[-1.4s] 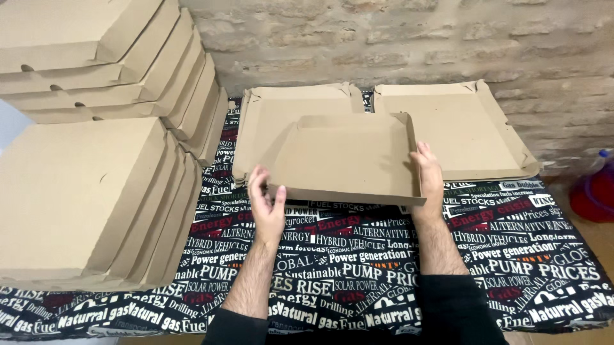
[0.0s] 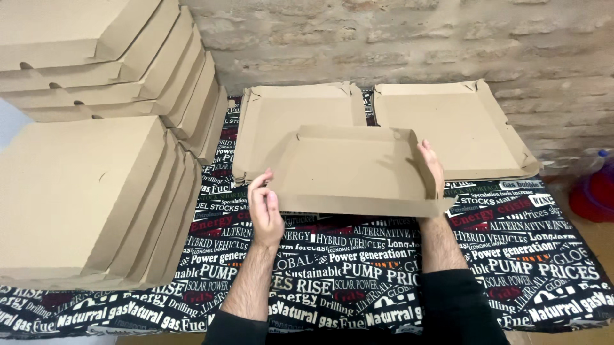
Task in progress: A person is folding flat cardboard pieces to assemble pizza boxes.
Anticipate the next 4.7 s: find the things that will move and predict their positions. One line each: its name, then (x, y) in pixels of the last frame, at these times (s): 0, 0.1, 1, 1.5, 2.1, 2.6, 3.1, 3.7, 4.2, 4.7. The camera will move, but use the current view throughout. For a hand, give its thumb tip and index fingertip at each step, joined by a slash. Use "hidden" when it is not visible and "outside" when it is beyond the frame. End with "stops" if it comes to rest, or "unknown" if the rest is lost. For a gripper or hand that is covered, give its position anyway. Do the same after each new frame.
brown cardboard pizza box base: (353, 172) (351, 172) (350, 154) (347, 151) (322, 144) (300, 152) stops
brown cardboard pizza box lid with thumb notch: (449, 129) (449, 129) (449, 129) (449, 129) (449, 129) (449, 129) (446, 130) (461, 138) (471, 162) (469, 162)
left hand: (269, 192)/(273, 197) (268, 191)/(266, 192) (307, 200)/(305, 199) (316, 200)/(304, 194) (278, 186)/(271, 184) (278, 183)/(264, 181) (284, 187)/(273, 185) (324, 204)/(320, 203) (408, 205)/(410, 198) (404, 206)/(404, 204)
right hand: (410, 169)/(424, 148) (413, 166)/(420, 150) (369, 178)/(362, 171) (363, 190)/(363, 170) (421, 160)/(423, 168) (409, 175)/(414, 168) (416, 176)/(420, 177) (445, 165)/(445, 161) (433, 205)/(434, 201) (431, 206)/(427, 203)

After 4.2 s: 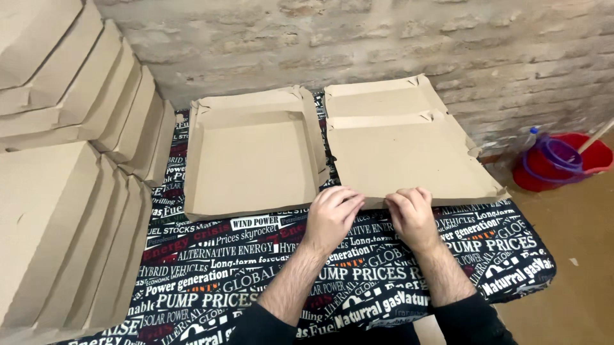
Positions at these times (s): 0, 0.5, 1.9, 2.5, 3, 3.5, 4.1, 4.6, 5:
brown cardboard pizza box lid with thumb notch: (408, 158) (406, 158) (410, 167) (412, 155) (399, 162) (402, 163) (397, 155) (386, 161) (380, 165)
left hand: (362, 203)/(364, 196) (359, 205)/(359, 203) (322, 188)/(316, 187) (335, 194)/(326, 168) (344, 204)/(339, 205) (354, 203)/(353, 200) (337, 195)/(328, 192) (324, 186)/(297, 159) (324, 187)/(293, 162)
right hand: (387, 200)/(387, 196) (385, 202)/(381, 198) (474, 181)/(488, 174) (434, 188)/(441, 184) (413, 197)/(406, 180) (409, 199)/(401, 189) (444, 188)/(499, 178) (445, 185)/(457, 187) (430, 190)/(443, 179)

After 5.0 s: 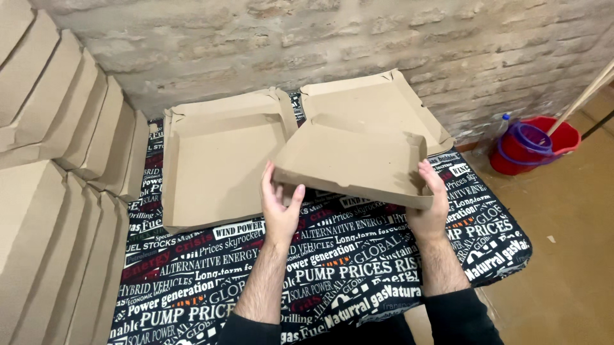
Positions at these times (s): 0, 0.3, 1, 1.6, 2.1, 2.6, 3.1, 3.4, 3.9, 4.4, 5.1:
brown cardboard pizza box lid with thumb notch: (355, 161) (391, 149) (377, 155) (378, 156) (369, 157) (377, 160) (376, 156) (376, 157) (374, 157) (376, 154) (376, 83)
left hand: (303, 187)/(271, 165) (327, 200)/(312, 172) (339, 212)/(335, 213) (343, 210)/(342, 206) (314, 199)/(305, 194) (296, 188)/(275, 166) (334, 206)/(330, 203) (335, 205)/(332, 203) (342, 208)/(335, 193) (338, 202)/(329, 199) (206, 222)/(182, 202)
right hand: (408, 182)/(419, 170) (385, 190)/(377, 186) (376, 196)/(365, 186) (371, 202)/(359, 198) (415, 182)/(469, 166) (422, 180)/(443, 173) (384, 196)/(377, 178) (381, 196)/(373, 183) (377, 201)/(375, 184) (394, 186)/(391, 205) (410, 115)/(427, 108)

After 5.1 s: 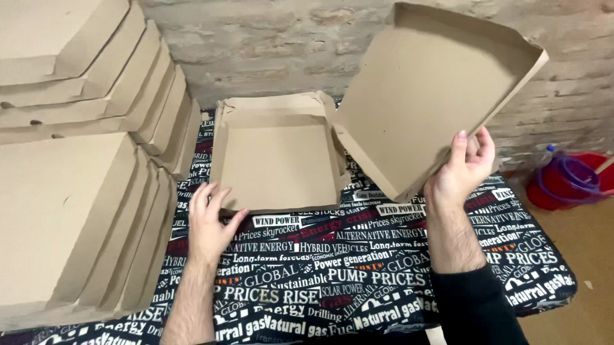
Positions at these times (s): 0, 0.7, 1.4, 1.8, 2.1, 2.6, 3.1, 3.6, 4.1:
brown cardboard pizza box lid with thumb notch: (432, 98) (361, 79) (279, 133) (277, 151) (279, 157) (281, 159) (281, 162) (279, 164) (280, 158)
left hand: (248, 210)/(229, 187) (242, 214)/(219, 192) (239, 216)/(217, 193) (237, 215)/(204, 190) (234, 220)/(207, 189) (244, 216)/(230, 192) (236, 210)/(228, 193) (225, 206)/(216, 192) (210, 204)/(197, 202)
right hand: (463, 133)/(481, 128) (372, 101)/(396, 83) (271, 143)/(264, 120) (272, 184)/(259, 166) (279, 207)/(264, 199) (331, 177)/(343, 167) (335, 186)/(341, 198) (334, 193)/(338, 206) (339, 194)/(336, 196)

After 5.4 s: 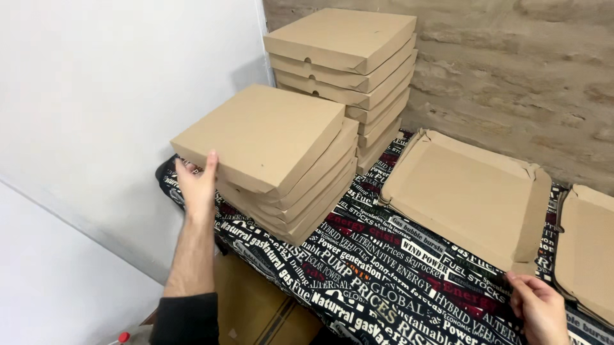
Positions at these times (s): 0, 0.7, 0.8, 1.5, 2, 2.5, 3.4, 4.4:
brown cardboard pizza box base: (465, 198) (465, 198) (465, 198) (460, 189) (519, 244) (515, 238) (505, 231) (541, 247)
left hand: (213, 151)/(181, 156) (320, 180)/(313, 166) (393, 228)/(392, 211) (442, 233)/(439, 232) (455, 244)/(455, 237) (461, 276)/(455, 266) (450, 255)/(445, 252) (452, 261)/(454, 249)
right hand: (511, 274)/(508, 278) (501, 280)/(496, 280) (501, 279)/(497, 281) (537, 279)/(534, 279) (564, 286)/(601, 278) (519, 286)/(522, 259) (539, 279)/(608, 271) (484, 276)/(496, 255)

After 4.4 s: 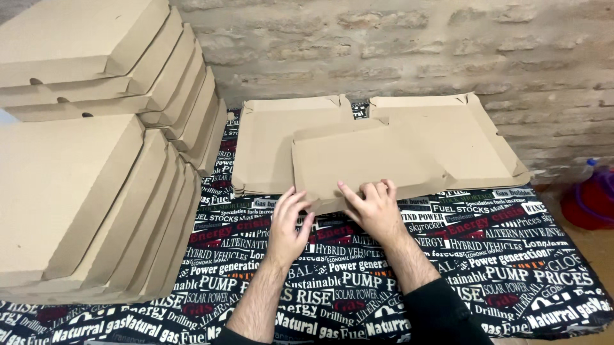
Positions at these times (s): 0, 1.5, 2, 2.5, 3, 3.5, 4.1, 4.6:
brown cardboard pizza box base: (363, 165) (355, 166) (335, 168) (344, 165) (345, 167) (344, 165) (346, 165) (336, 168)
left hand: (314, 214)/(311, 202) (314, 213)/(310, 205) (279, 202)/(270, 205) (286, 197)/(259, 179) (308, 216)/(303, 218) (304, 216)/(302, 218) (315, 215)/(309, 204) (279, 205)/(275, 205)
right hand: (344, 207)/(342, 187) (339, 211)/(336, 195) (389, 194)/(406, 161) (376, 187)/(373, 180) (342, 204)/(337, 196) (344, 205)/(338, 193) (338, 211)/(331, 207) (392, 193)/(416, 160)

